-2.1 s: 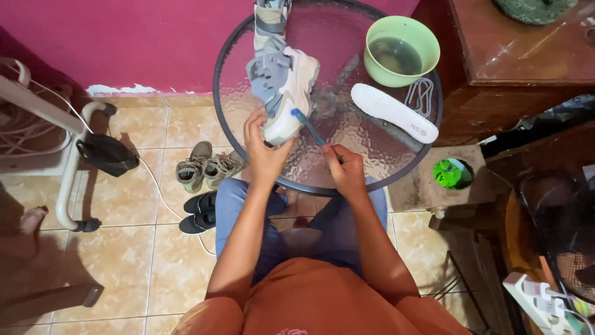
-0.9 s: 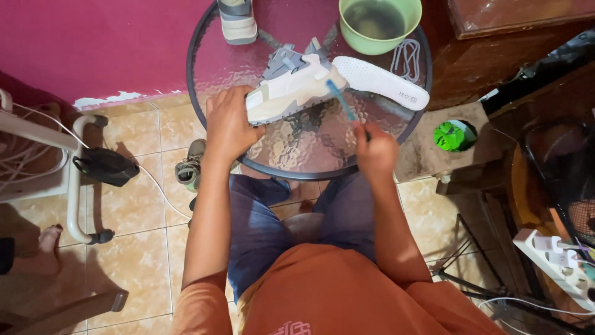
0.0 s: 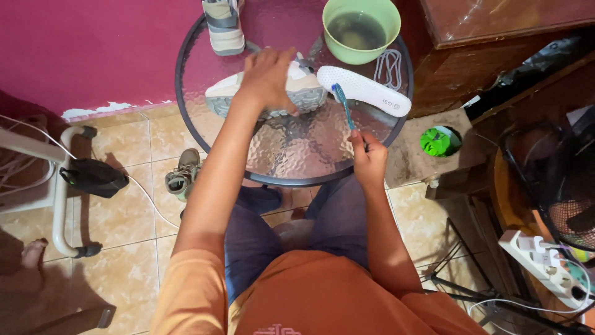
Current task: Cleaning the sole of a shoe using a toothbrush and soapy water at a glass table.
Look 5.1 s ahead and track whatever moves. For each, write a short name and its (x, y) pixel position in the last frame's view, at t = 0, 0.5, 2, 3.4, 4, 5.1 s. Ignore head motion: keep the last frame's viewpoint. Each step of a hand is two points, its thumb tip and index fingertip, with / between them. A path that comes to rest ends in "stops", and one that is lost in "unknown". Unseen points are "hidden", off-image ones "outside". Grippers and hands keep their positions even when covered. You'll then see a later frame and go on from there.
white and grey sneaker: (268, 93) (299, 61) (264, 91) (231, 91) (262, 108) (281, 112)
blue toothbrush: (348, 114) (355, 118) (321, 130) (304, 125) (304, 134) (321, 116)
left hand: (299, 116)/(294, 47) (301, 104)/(305, 32) (278, 125)/(234, 57) (254, 127)/(187, 58) (275, 142)/(234, 79) (285, 153)/(261, 85)
right hand: (355, 133)/(349, 142) (361, 138)/(353, 144) (345, 138)/(352, 140) (321, 136)/(325, 151) (319, 139)/(324, 146) (344, 122)/(344, 118)

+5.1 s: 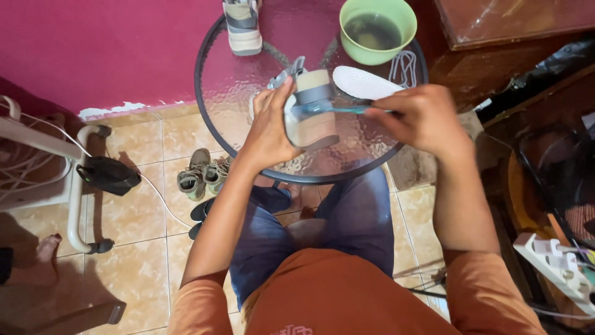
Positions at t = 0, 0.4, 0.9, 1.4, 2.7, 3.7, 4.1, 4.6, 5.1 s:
white and grey sneaker: (305, 107) (306, 109) (306, 110) (304, 108) (271, 117) (265, 113) (266, 111) (275, 111) (261, 104)
blue toothbrush: (346, 110) (350, 113) (335, 119) (351, 118) (316, 123) (315, 138) (316, 135) (309, 128) (319, 140)
left hand: (307, 148)/(288, 80) (305, 147)/(294, 83) (309, 147)/(300, 84) (304, 145)/(294, 85) (280, 161)/(223, 102) (275, 158)/(215, 99) (276, 157)/(217, 96) (283, 158)/(230, 96) (274, 149)/(209, 89)
right hand: (369, 116)/(369, 112) (375, 120)/(382, 118) (354, 126)/(358, 121) (379, 123)/(384, 118) (331, 131)/(327, 134) (326, 141)/(327, 152) (328, 138)/(327, 151) (327, 136)/(326, 146) (332, 147)/(333, 155)

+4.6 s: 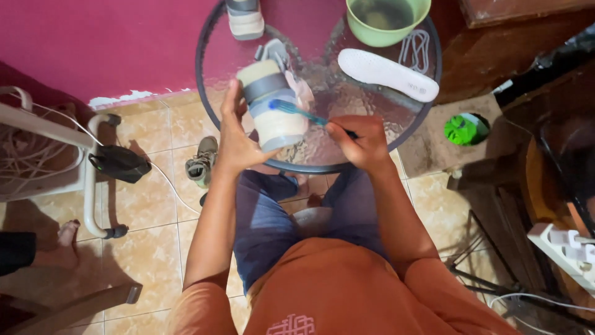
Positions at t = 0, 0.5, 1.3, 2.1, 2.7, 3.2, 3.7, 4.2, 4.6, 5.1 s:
white and grey sneaker: (275, 99) (260, 92) (273, 93) (302, 93) (291, 87) (310, 87) (318, 87) stops
blue toothbrush: (311, 117) (322, 128) (335, 125) (349, 108) (354, 100) (345, 108) (364, 118) (368, 107) (356, 114) (379, 119)
left hand: (284, 148)/(227, 84) (275, 139)/(205, 77) (286, 141)/(226, 74) (303, 140)/(272, 66) (297, 132)/(259, 56) (326, 123)/(309, 56) (332, 111)/(327, 58) (328, 113)/(331, 61) (344, 113)/(331, 61) (322, 114)/(317, 54)
right hand: (329, 125)/(328, 136) (335, 136)/(336, 144) (349, 130)/(348, 131) (368, 114)/(372, 108) (379, 104)/(381, 98) (365, 112)/(391, 122) (384, 122)/(395, 120) (386, 111)/(408, 112) (373, 120)/(384, 120) (404, 124)/(420, 115)

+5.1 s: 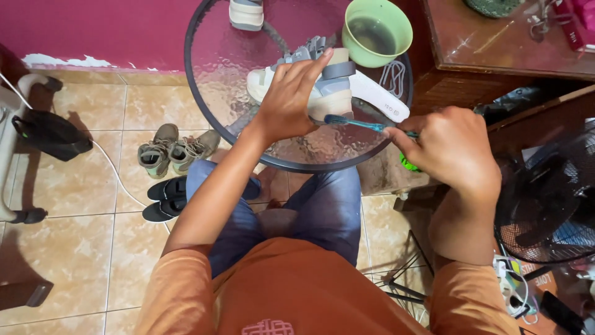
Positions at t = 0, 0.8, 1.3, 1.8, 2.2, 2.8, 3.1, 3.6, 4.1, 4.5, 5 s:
white and grey sneaker: (316, 84) (308, 76) (315, 81) (310, 81) (299, 78) (285, 77) (271, 72) (265, 72) (257, 74) (251, 73) (251, 73)
blue toothbrush: (367, 126) (376, 123) (363, 124) (352, 125) (352, 124) (312, 132) (288, 139) (315, 120) (300, 135) (299, 119) (296, 122)
left hand: (314, 114)/(326, 56) (324, 110)/(315, 41) (331, 114)/(327, 50) (316, 121)/(300, 45) (306, 125)/(271, 45) (292, 122)/(244, 45) (283, 123)/(224, 42) (278, 116)/(211, 40) (271, 118)/(199, 42) (266, 119)/(192, 43) (268, 121)/(195, 46)
right hand: (390, 133)/(402, 129) (404, 129)/(411, 129) (380, 130)/(417, 144) (372, 133)/(378, 132) (366, 130)/(367, 130) (328, 136)/(329, 145) (305, 152)/(307, 157) (329, 142)/(323, 156) (314, 150)/(311, 164) (313, 139)/(309, 154) (306, 143)/(300, 154)

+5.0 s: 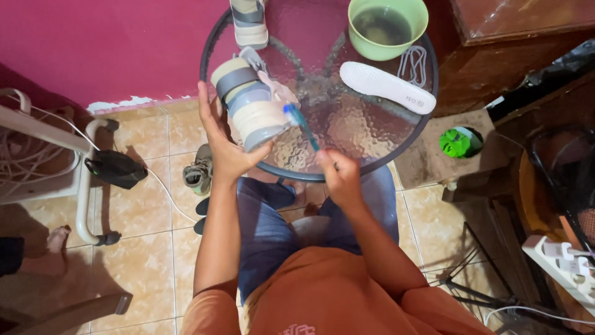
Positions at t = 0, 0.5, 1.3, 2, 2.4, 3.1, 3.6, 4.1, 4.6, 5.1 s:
white and grey sneaker: (253, 99) (266, 106) (264, 106) (268, 110) (272, 111) (271, 104) (277, 104) (277, 101) stops
blue toothbrush: (310, 135) (325, 127) (325, 130) (316, 147) (336, 121) (401, 34) (408, 36) (420, 48) (431, 51) (362, 99)
left hand: (277, 140)/(197, 86) (283, 148)/(216, 88) (283, 146)/(210, 90) (286, 149)/(222, 94) (285, 151)/(227, 93) (250, 112)/(212, 120) (258, 114)/(228, 101) (273, 117)/(228, 101) (276, 127)/(226, 98) (279, 122)/(237, 88)
right hand: (323, 154)/(319, 166) (341, 143)/(342, 159) (341, 146)/(341, 161) (330, 158)/(330, 170) (354, 140)/(352, 150) (420, 27)/(422, 23) (415, 34)/(427, 34) (432, 53)/(440, 60) (450, 57)/(454, 68) (376, 119)/(370, 117)

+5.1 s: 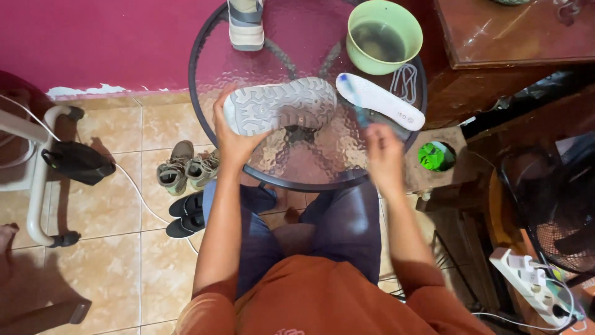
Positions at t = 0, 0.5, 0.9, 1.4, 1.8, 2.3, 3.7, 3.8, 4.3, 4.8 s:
blue toothbrush: (360, 110) (288, 120) (281, 125) (280, 119) (291, 127) (294, 132) (300, 114) (290, 117) (286, 120) (296, 128)
right hand: (373, 131)/(367, 129) (302, 144)/(295, 130) (291, 148)/(288, 139) (293, 142)/(289, 128) (302, 149)/(298, 134) (305, 156)/(301, 141) (327, 132)/(312, 117) (306, 136)/(298, 123) (301, 142)/(296, 129) (311, 147)/(305, 135)

